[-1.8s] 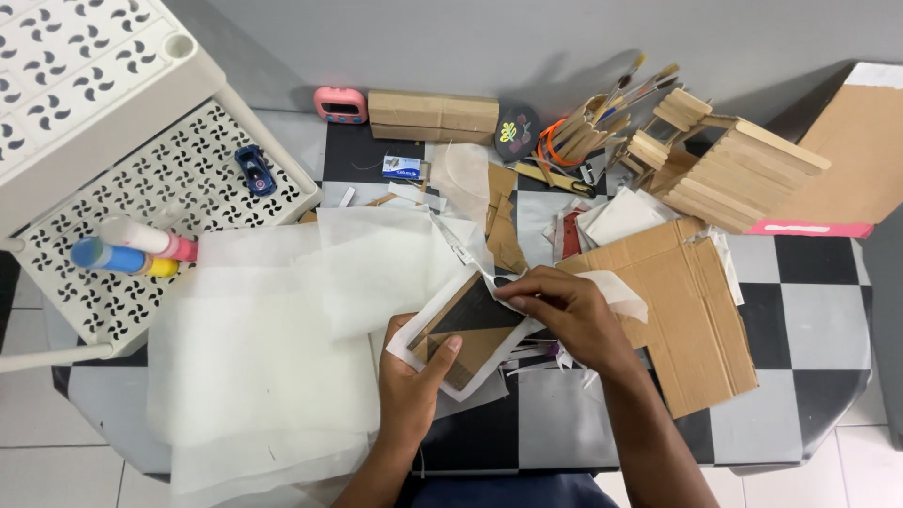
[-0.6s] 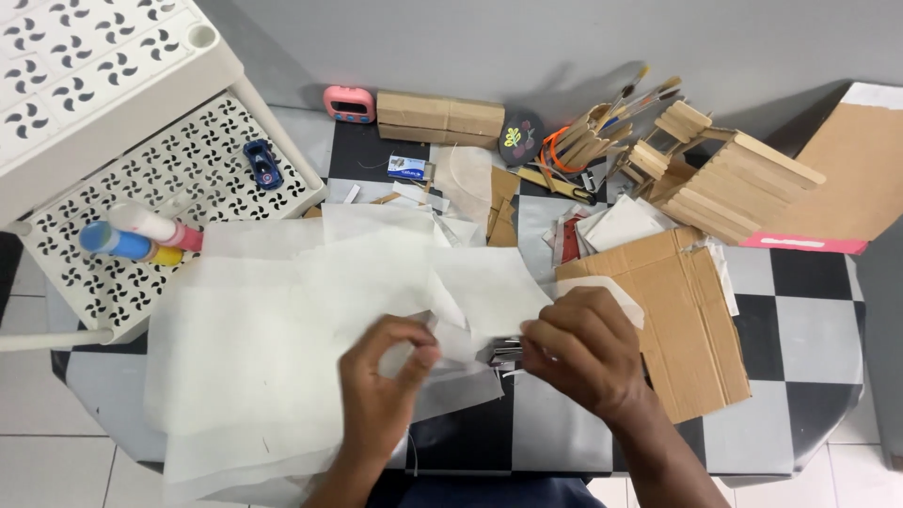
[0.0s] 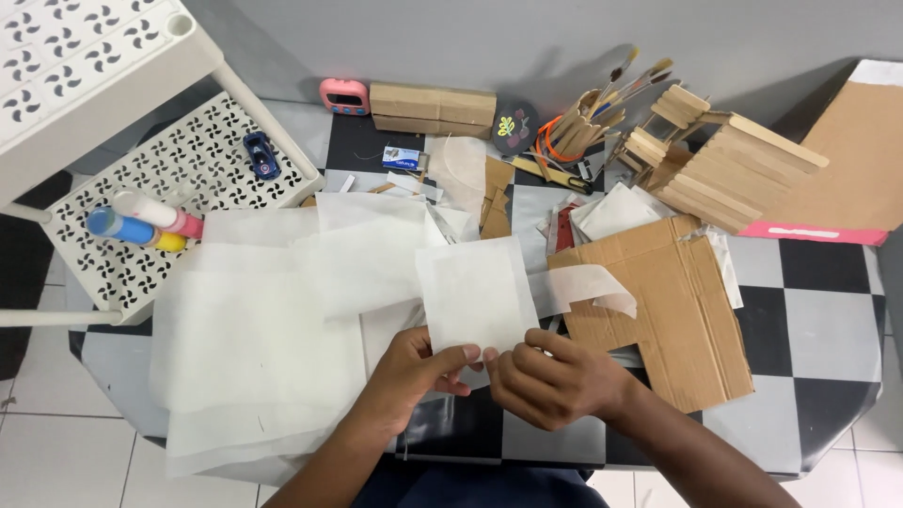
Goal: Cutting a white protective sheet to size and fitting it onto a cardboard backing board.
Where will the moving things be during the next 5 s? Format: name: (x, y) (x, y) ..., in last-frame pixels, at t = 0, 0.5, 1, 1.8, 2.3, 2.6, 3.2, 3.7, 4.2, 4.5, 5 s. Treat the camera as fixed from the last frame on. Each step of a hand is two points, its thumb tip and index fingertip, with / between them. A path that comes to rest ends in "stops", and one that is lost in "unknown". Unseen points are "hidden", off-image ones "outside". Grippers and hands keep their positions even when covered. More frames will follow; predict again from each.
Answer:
small cardboard board covered with a white sheet: (476, 296) (435, 269) (425, 273) (445, 298) (451, 300) (457, 301) (466, 272) (473, 199) (470, 211) (470, 215) (473, 224)
small purple stapler: (500, 338) (500, 338) (494, 332) (483, 350) (488, 350) (492, 345) (495, 319) (490, 259) (481, 266) stops
left hand: (478, 351)/(476, 355) (454, 320)/(449, 333) (446, 324)/(448, 327) (457, 344)/(460, 341) (467, 342)/(464, 349) (469, 340)/(465, 333) (476, 315)/(469, 299) (488, 242)/(472, 231) (489, 269)/(478, 251) (491, 272)/(479, 251) (490, 273)/(485, 261)
right hand: (491, 362)/(494, 363) (490, 351)/(505, 323) (484, 345)/(493, 312) (487, 356)/(486, 341) (490, 357)/(494, 346) (495, 350)/(493, 343) (498, 321)/(490, 319) (494, 250)/(482, 257) (493, 265)/(479, 263) stops

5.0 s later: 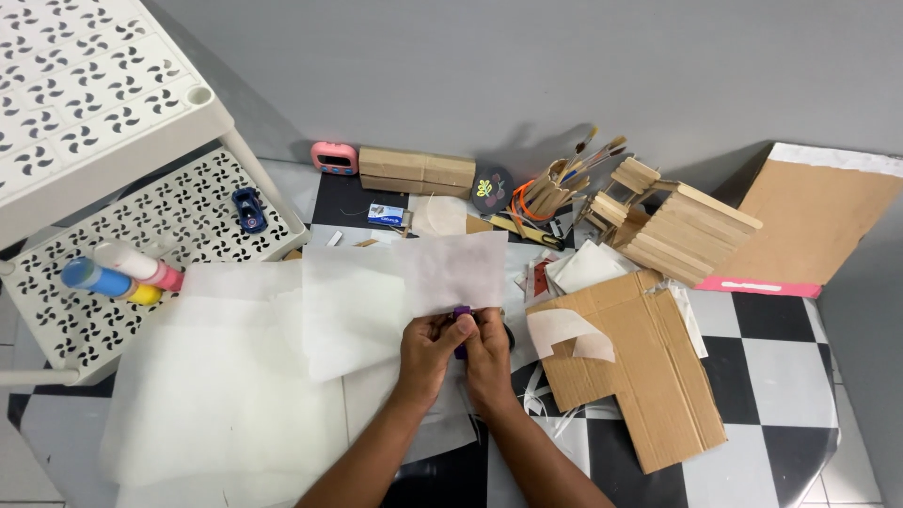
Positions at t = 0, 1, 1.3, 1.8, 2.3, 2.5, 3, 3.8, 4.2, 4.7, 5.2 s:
small cardboard board covered with a white sheet: (454, 274) (442, 279) (440, 346) (426, 319) (423, 296) (418, 298) (426, 303) (417, 297) (417, 295) (426, 299) (440, 291)
small purple stapler: (461, 317) (525, 310) (515, 328) (507, 325) (492, 327) (487, 330) (484, 331) (490, 331) (491, 331) (497, 332) (502, 330)
left hand: (471, 321)/(466, 310) (425, 314)/(387, 296) (408, 349)/(387, 361) (408, 332)/(397, 306) (440, 327)/(435, 311) (431, 318)/(430, 305) (431, 325)/(432, 312) (436, 325)/(432, 307) (440, 319)/(430, 312) (449, 342)/(435, 343) (461, 333)/(445, 329)
right hand: (468, 316)/(459, 313) (508, 310)/(504, 296) (473, 329)/(491, 309) (467, 321)/(500, 336) (460, 325)/(475, 339) (455, 327)/(471, 347) (456, 333)/(461, 343) (460, 328)/(463, 343) (460, 326)/(462, 330) (461, 326)/(469, 337) (471, 316)/(477, 335)

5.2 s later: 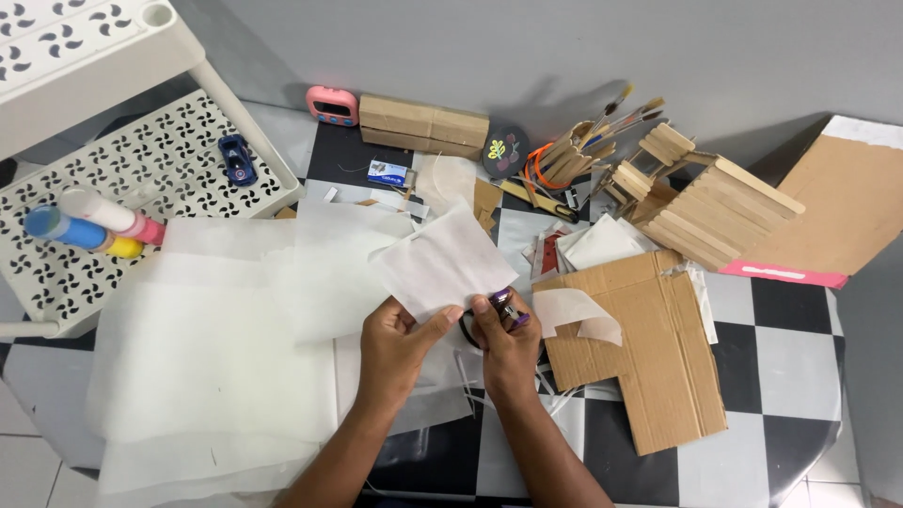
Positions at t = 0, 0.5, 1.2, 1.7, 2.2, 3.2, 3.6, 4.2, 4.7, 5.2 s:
small cardboard board covered with a white sheet: (443, 265) (431, 250) (434, 263) (432, 265) (434, 266) (417, 267) (419, 296) (405, 315) (436, 283) (441, 276)
small purple stapler: (506, 310) (483, 309) (463, 319) (461, 318) (460, 317) (462, 312) (494, 316) (476, 346) (510, 298) (507, 297)
left hand: (462, 312)/(446, 305) (455, 299)/(428, 304) (444, 317)/(426, 310) (443, 316)/(427, 305) (443, 316)/(425, 308) (420, 293)/(429, 291) (413, 337)/(418, 324) (411, 347)/(408, 309) (425, 311)/(425, 294) (430, 301)/(423, 272)
right hand: (474, 294)/(480, 314) (458, 310)/(456, 293) (460, 322)/(445, 301) (458, 321)/(445, 307) (457, 319)/(447, 309) (469, 306)/(447, 305) (462, 315)/(476, 306) (445, 338)/(460, 350) (479, 295)/(490, 304) (481, 292)/(492, 302)

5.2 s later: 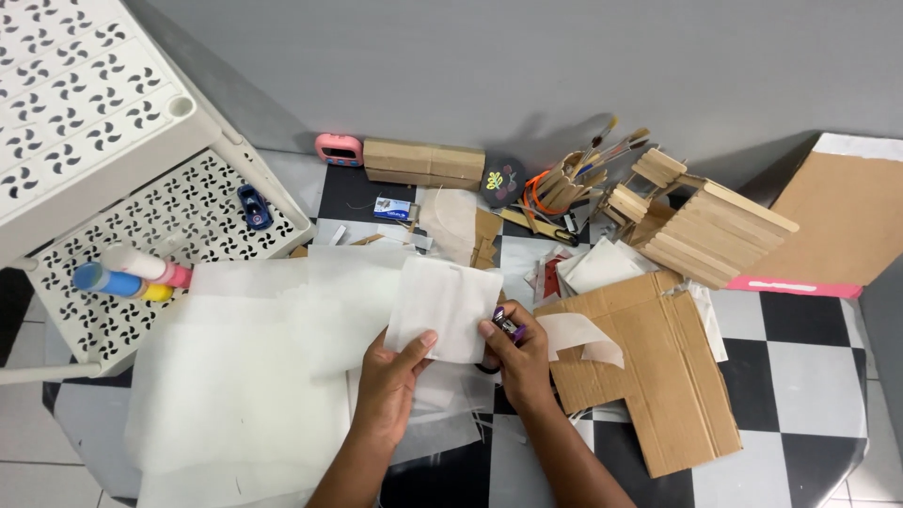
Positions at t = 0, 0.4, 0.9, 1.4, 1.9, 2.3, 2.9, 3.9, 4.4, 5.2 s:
small cardboard board covered with a white sheet: (443, 309) (421, 293) (447, 302) (454, 301) (439, 298) (435, 300) (404, 321) (407, 334) (413, 327) (405, 315)
small purple stapler: (508, 326) (501, 340) (527, 341) (465, 397) (458, 399) (459, 403) (469, 390) (502, 351) (508, 345) (491, 380)
left hand: (432, 335)/(426, 305) (426, 324)/(416, 299) (441, 330)/(431, 300) (441, 341)/(454, 339) (437, 336)/(447, 326) (437, 341)/(448, 330) (449, 348)/(456, 341) (459, 350)/(457, 330) (463, 351)/(458, 325) (450, 351)/(434, 313)
right hand: (482, 322)/(494, 332) (471, 339)/(477, 339) (499, 329)/(504, 331) (460, 376)/(454, 359) (454, 371)/(449, 365) (450, 386)/(448, 368) (453, 368)/(452, 354) (469, 346)/(466, 345) (470, 341)/(475, 328) (459, 359)/(459, 351)

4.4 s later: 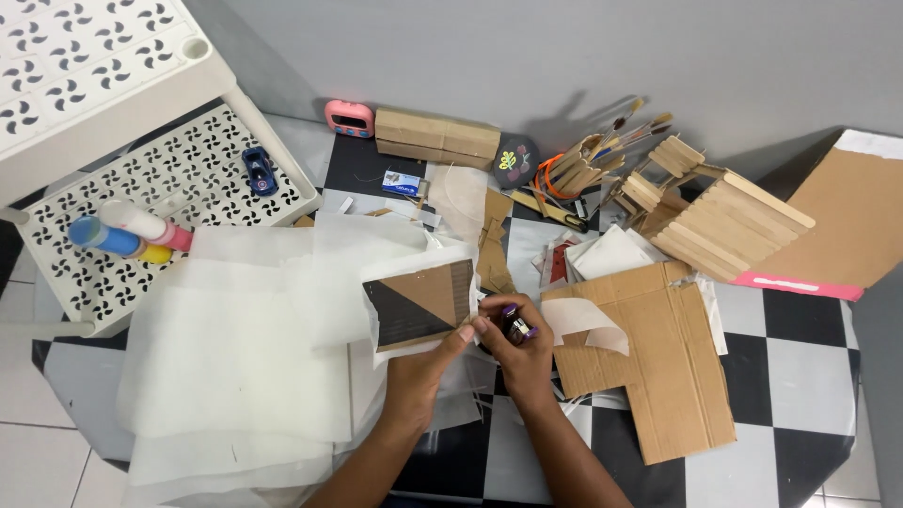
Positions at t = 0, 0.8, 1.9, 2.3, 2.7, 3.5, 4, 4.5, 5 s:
small cardboard board covered with a white sheet: (420, 302) (414, 289) (402, 303) (405, 305) (418, 295) (432, 284) (421, 299) (406, 304) (410, 306)
small purple stapler: (516, 325) (498, 358) (494, 345) (508, 325) (516, 325) (488, 374) (516, 345) (503, 347) (487, 344)
left hand: (471, 328)/(466, 303) (458, 327)/(441, 290) (454, 323)/(454, 311) (459, 327)/(460, 309) (467, 325)/(456, 308) (468, 337)/(476, 322) (467, 341)/(446, 304) (459, 345)/(452, 324) (458, 341)/(431, 299)
right hand: (477, 319)/(483, 306) (467, 336)/(468, 328) (463, 332)/(466, 327) (467, 323)/(479, 320) (476, 324)/(491, 325) (479, 349)/(481, 334) (487, 334)/(482, 347) (473, 334)/(472, 346) (480, 361)/(478, 328)

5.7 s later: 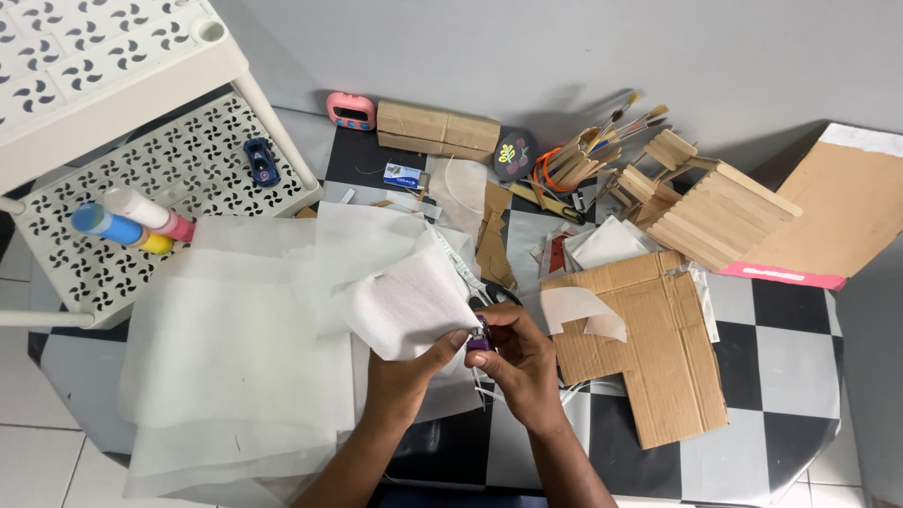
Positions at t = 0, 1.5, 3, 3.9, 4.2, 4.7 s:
small cardboard board covered with a white sheet: (413, 299) (438, 277) (438, 277) (468, 282) stops
small purple stapler: (478, 339) (486, 325) (487, 327) (526, 338) (534, 325) (534, 322)
left hand: (461, 333)/(439, 302) (479, 328)/(472, 288) (452, 312)/(466, 316) (458, 319)/(477, 330) (510, 475)/(516, 473) (456, 412)/(449, 374)
right hand: (470, 355)/(478, 322) (485, 321)/(486, 305) (483, 330)/(481, 306) (493, 328)/(498, 326) (508, 312)/(506, 317) (507, 312)/(517, 317)

